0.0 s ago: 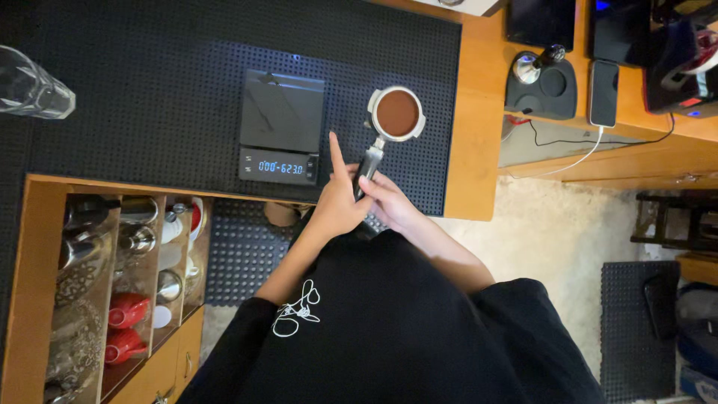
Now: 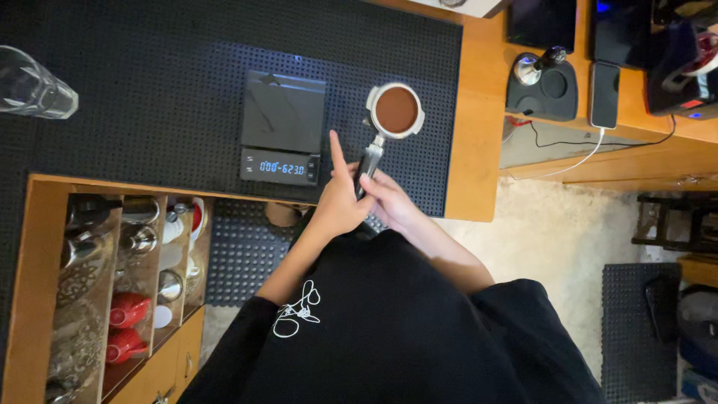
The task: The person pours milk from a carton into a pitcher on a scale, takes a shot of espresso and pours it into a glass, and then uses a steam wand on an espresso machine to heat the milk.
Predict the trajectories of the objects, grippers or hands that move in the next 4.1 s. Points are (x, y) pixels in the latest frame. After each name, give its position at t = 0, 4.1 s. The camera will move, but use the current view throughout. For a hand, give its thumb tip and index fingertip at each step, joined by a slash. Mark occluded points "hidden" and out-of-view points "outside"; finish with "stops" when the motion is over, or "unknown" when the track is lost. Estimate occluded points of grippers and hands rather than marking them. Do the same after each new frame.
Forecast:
portafilter with black handle: (387, 127) outside
left hand: (371, 194)/(327, 136) (229, 67)/(218, 51)
right hand: (364, 174)/(347, 169) outside

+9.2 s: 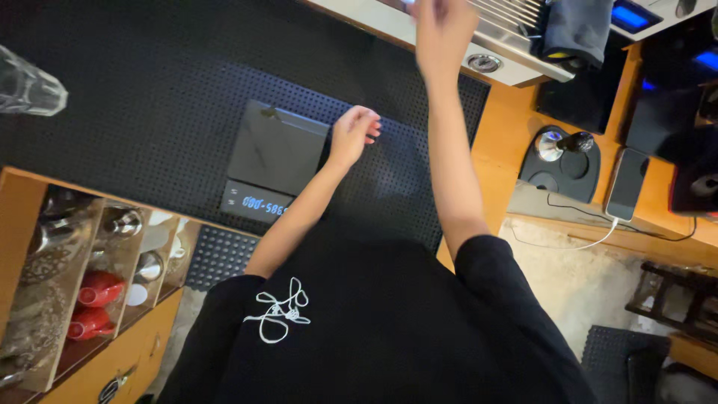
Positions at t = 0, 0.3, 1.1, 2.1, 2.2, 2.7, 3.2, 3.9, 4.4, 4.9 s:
stainless steel fridge door: hidden hidden hidden (334, 294) (321, 303) (336, 334) (343, 353) (348, 340) (317, 378) (335, 381)
blue and white milk carton: hidden hidden hidden hidden hidden hidden hidden hidden (276, 349) outside
left hand: (370, 112)/(374, 118) (349, 157)/(355, 149) (217, 266)/(228, 259) (247, 353)/(257, 348) (248, 358)/(258, 353) (275, 371)/(287, 363) (334, 284)/(335, 270) (346, 242)/(341, 223) (283, 349)/(263, 331) outside

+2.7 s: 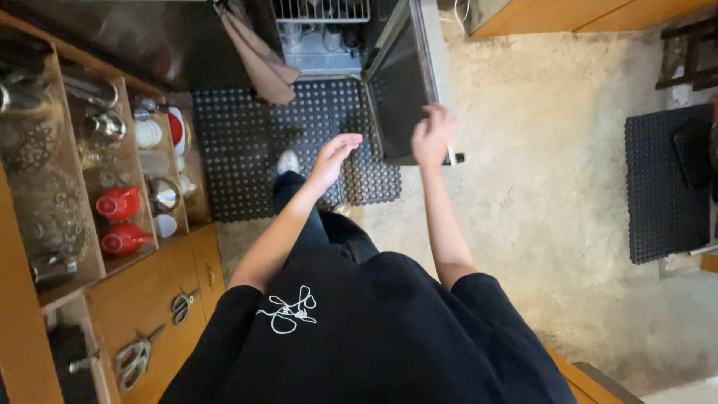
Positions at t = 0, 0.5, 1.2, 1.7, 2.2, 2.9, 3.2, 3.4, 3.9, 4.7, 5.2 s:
stainless steel fridge door: (406, 88) (411, 129) (412, 123) (392, 152) (412, 143) (394, 136) (394, 136) (394, 136) (394, 136) hidden hidden
blue and white milk carton: hidden hidden hidden (340, 151) (318, 237) (325, 207) (293, 208) (278, 214) (255, 214) (388, 122) (424, 29)
steel milk pitcher: hidden hidden hidden hidden hidden hidden hidden hidden (128, 196) (241, 108) (288, 40)
left hand: (350, 145)/(360, 137) (382, 84)/(381, 69) (383, 48)/(374, 28) (346, 157)/(322, 142) (332, 240)/(296, 235) (266, 212)/(254, 196) (140, 185)/(118, 194) (114, 178)/(107, 183) (146, 196)/(131, 206) (192, 124)/(220, 94) (248, 57)/(289, 35)
right hand: (428, 121)/(430, 108) (383, 109)/(386, 91) (386, 111)/(394, 95) (389, 147)/(389, 134) (365, 193)/(364, 154) (332, 229)/(321, 196) (295, 225)/(296, 189) (281, 235)/(291, 197) (255, 235)/(269, 190) (366, 143)/(398, 110) (407, 52)/(441, 20)

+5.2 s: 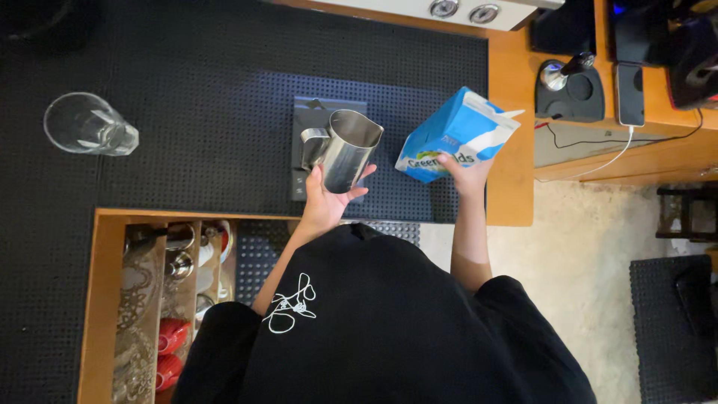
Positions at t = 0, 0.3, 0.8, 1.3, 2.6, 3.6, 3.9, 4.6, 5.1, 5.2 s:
blue and white milk carton: (458, 138) (463, 135) (469, 132) (469, 132) (469, 132) (480, 125) (475, 133) (482, 127) stops
steel milk pitcher: (346, 150) (367, 135) (379, 153) (359, 157) (355, 117) stops
left hand: (315, 165)/(347, 147) (333, 147)/(364, 132) (386, 182)/(341, 148) (366, 188)/(349, 140) (401, 181)/(392, 158) (496, 149)/(469, 130) (466, 128)/(458, 133) (470, 128)/(467, 131) (483, 166)/(466, 98) (482, 163)/(465, 96)
right hand: (443, 156)/(470, 131) (443, 160)/(470, 132) (402, 186)/(420, 139) (372, 181)/(387, 134) (392, 203)/(396, 199) (514, 134)/(509, 127) (513, 132)/(506, 134) (498, 139)/(507, 127) (504, 134)/(511, 136) (513, 143)/(515, 145)

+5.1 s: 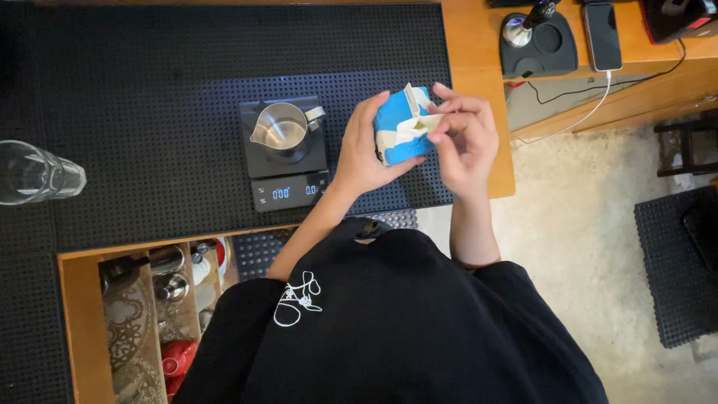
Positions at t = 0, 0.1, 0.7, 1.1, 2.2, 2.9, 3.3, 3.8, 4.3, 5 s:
blue and white milk carton: (404, 126) (404, 124) (396, 127) (405, 127) (409, 126) (410, 132) (405, 126) (414, 150) (350, 206) (196, 163)
left hand: (420, 161)/(384, 95) (420, 158)/(383, 93) (353, 151)/(362, 106) (393, 165)/(364, 104) (409, 166)/(369, 105) (407, 163)/(362, 114) (401, 164)/(357, 108) (396, 191)/(375, 134) (344, 243)/(306, 188) (227, 192)/(159, 175)
right hand: (432, 126)/(440, 128) (440, 136)/(444, 137) (387, 186)/(436, 141) (409, 168)/(444, 113) (431, 161)/(438, 101) (442, 138)/(427, 111) (413, 157)/(422, 103) (391, 188)/(411, 143) (344, 241)/(345, 186) (247, 255)/(243, 214)

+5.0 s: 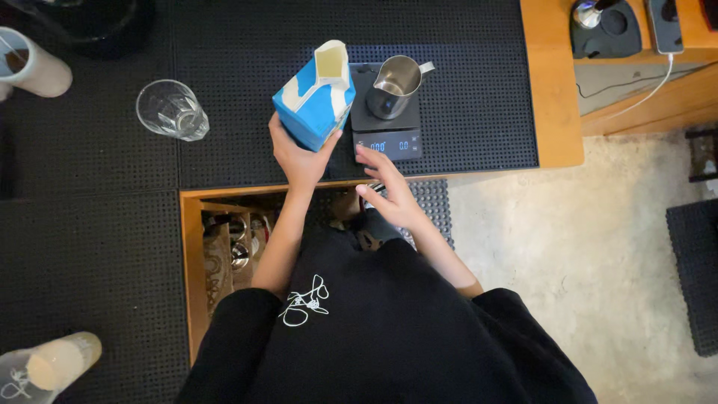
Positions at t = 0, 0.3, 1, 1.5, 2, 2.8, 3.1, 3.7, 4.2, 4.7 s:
blue and white milk carton: (315, 101) (317, 101) (318, 102) (318, 102) (318, 102) (315, 99) (316, 106) (313, 107) (308, 106) (335, 128)
left hand: (339, 131)/(286, 107) (341, 144)/(278, 111) (301, 264)/(307, 255) (315, 270)/(318, 264) (308, 162)/(277, 131) (330, 129)/(281, 92) (330, 139)/(291, 90) (327, 139)/(287, 91) (331, 135)/(287, 102) (331, 160)/(290, 119)
right hand: (359, 188)/(360, 149) (364, 197)/(360, 174) (420, 280)/(416, 276) (429, 291)/(426, 286) (397, 190)/(393, 184) (360, 117)/(356, 54) (332, 135)/(317, 58) (333, 120)/(314, 74) (452, 106)/(446, 103) (383, 163)/(388, 127)

